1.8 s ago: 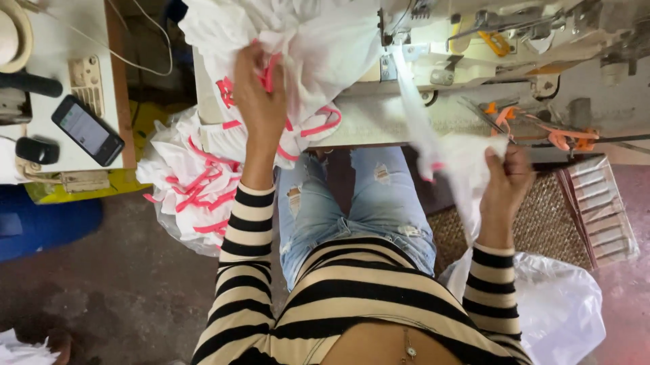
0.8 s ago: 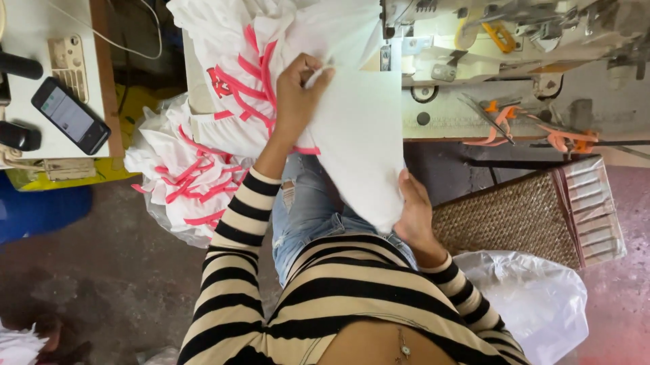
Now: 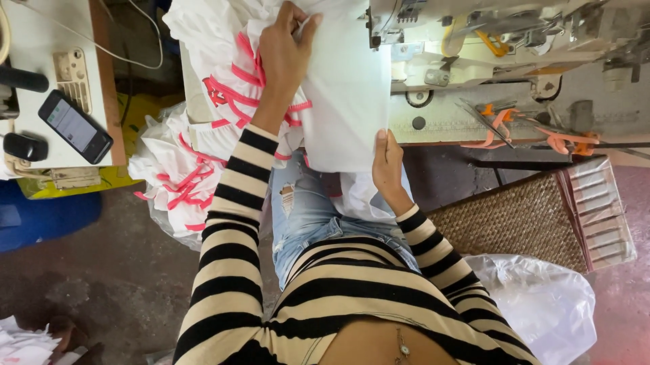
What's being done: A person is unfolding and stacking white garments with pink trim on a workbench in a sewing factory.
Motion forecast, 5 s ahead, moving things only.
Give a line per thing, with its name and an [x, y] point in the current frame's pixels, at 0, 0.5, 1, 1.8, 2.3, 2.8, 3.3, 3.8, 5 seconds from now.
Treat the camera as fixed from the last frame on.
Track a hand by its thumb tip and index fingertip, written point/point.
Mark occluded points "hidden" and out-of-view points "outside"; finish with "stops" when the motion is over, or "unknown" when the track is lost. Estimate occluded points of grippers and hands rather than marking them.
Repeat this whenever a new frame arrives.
white garment with pink trim: [345, 117] [342, 98] [338, 103] [338, 83] [331, 74] [340, 59] [322, 38] [308, 33] [308, 33]
white garment with pink trim: hidden hidden hidden hidden hidden [434, 223] [399, 190] [390, 205] [346, 133]
right hand: [382, 133]/[382, 152] [387, 89]/[376, 99] [388, 125]/[373, 125] [382, 117]/[379, 137] [386, 110]/[377, 115] [391, 163]/[381, 182] [393, 118]/[380, 127] [425, 258]/[442, 263] [393, 107]/[388, 117]

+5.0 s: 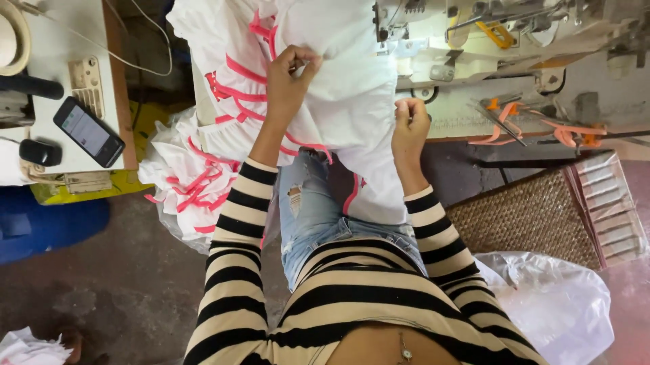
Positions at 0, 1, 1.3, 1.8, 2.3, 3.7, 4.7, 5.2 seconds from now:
white garment with pink trim: [355, 127] [362, 129] [357, 112] [345, 103] [345, 95] [340, 82] [327, 27] [313, 33]
white garment with pink trim: hidden hidden hidden hidden hidden [469, 229] [439, 182] [415, 152]
left hand: [321, 59]/[317, 60] [338, 59]/[325, 62] [336, 25]/[319, 29] [320, 7]/outside [309, 117]/[301, 114] [290, 118]/[291, 111] outside [273, 12]/[239, 5]
right hand: [402, 100]/[396, 110] [396, 140]/[396, 159] [392, 123]/[392, 142] [390, 113]/[381, 129] [398, 92]/[385, 103] [398, 103]/[386, 117] [395, 85]/[380, 98] [437, 174]/[430, 185]

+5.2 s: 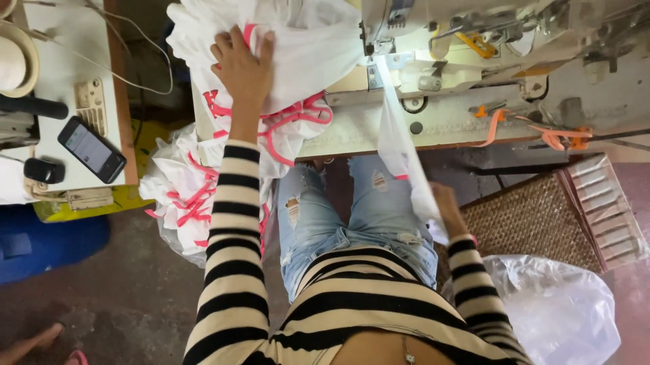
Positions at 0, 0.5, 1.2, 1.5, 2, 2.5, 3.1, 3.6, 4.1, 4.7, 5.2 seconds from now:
white garment with pink trim: [408, 162] [344, 160] [356, 147] [363, 147] [353, 123] [347, 114] [344, 111] [342, 99] [342, 92] [330, 105] [327, 65]
white garment with pink trim: hidden hidden hidden hidden hidden hidden hidden hidden hidden [439, 247] [426, 223]
left hand: [267, 35]/[235, 29] [313, 111]/[338, 129] [333, 88]/[310, 105] [342, 96]/[327, 100] [339, 37]/[321, 43] [345, 21]/[320, 4] [304, 119]/[298, 118] [299, 54]/[295, 65] [338, 125]/[296, 110] [274, 90]/[272, 90] [265, 22]/[262, 37]
right hand: [430, 184]/[424, 194] [362, 206]/[355, 194] [396, 152]/[390, 145] [392, 161]/[385, 164] [385, 129]/[386, 147] [385, 130]/[376, 142] [389, 115]/[378, 128] [386, 133]/[385, 151] [386, 98]/[382, 117] [391, 186]/[387, 206] [387, 157]/[381, 174]

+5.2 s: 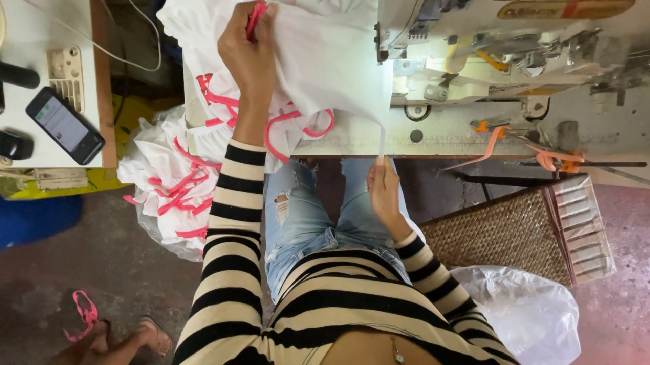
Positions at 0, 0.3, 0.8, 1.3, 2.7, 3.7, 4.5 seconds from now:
white garment with pink trim: [330, 61] [320, 49] [306, 49] [306, 49] [306, 49] hidden hidden
white garment with pink trim: [414, 231] [385, 196] [405, 175] [345, 154] [357, 148] [346, 115] [343, 95]
left hand: [268, 6]/[264, 23] outside [381, 130]/[377, 114] [316, 97]/[314, 94] [351, 82]/[335, 78] [342, 16]/outside [304, 74]/[300, 84]
right hand: [381, 161]/[374, 177] [381, 124]/[372, 143] [402, 237]/[403, 222] [390, 149]/[396, 134] [385, 167]/[382, 182] [386, 118]/[377, 129] [385, 154]/[379, 166]

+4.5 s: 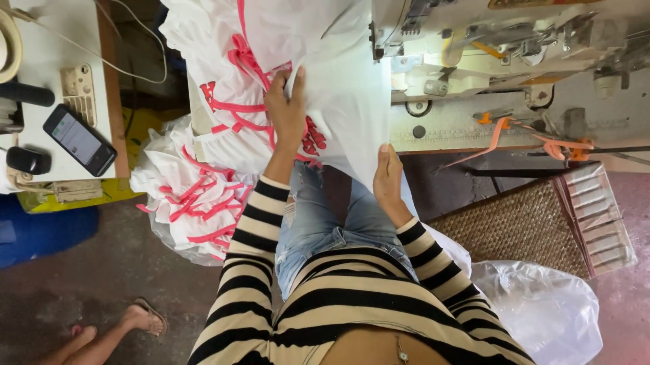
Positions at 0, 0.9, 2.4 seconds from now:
white garment with pink trim: [340, 91] [341, 101] [292, 51]
white garment with pink trim: [452, 248] [452, 248] [330, 193]
left hand: [301, 72]/[298, 82] [297, 133]/[294, 130] [181, 126]/[173, 115]
right hand: [386, 148]/[381, 161] [388, 125]/[381, 126] [364, 110]/[372, 97]

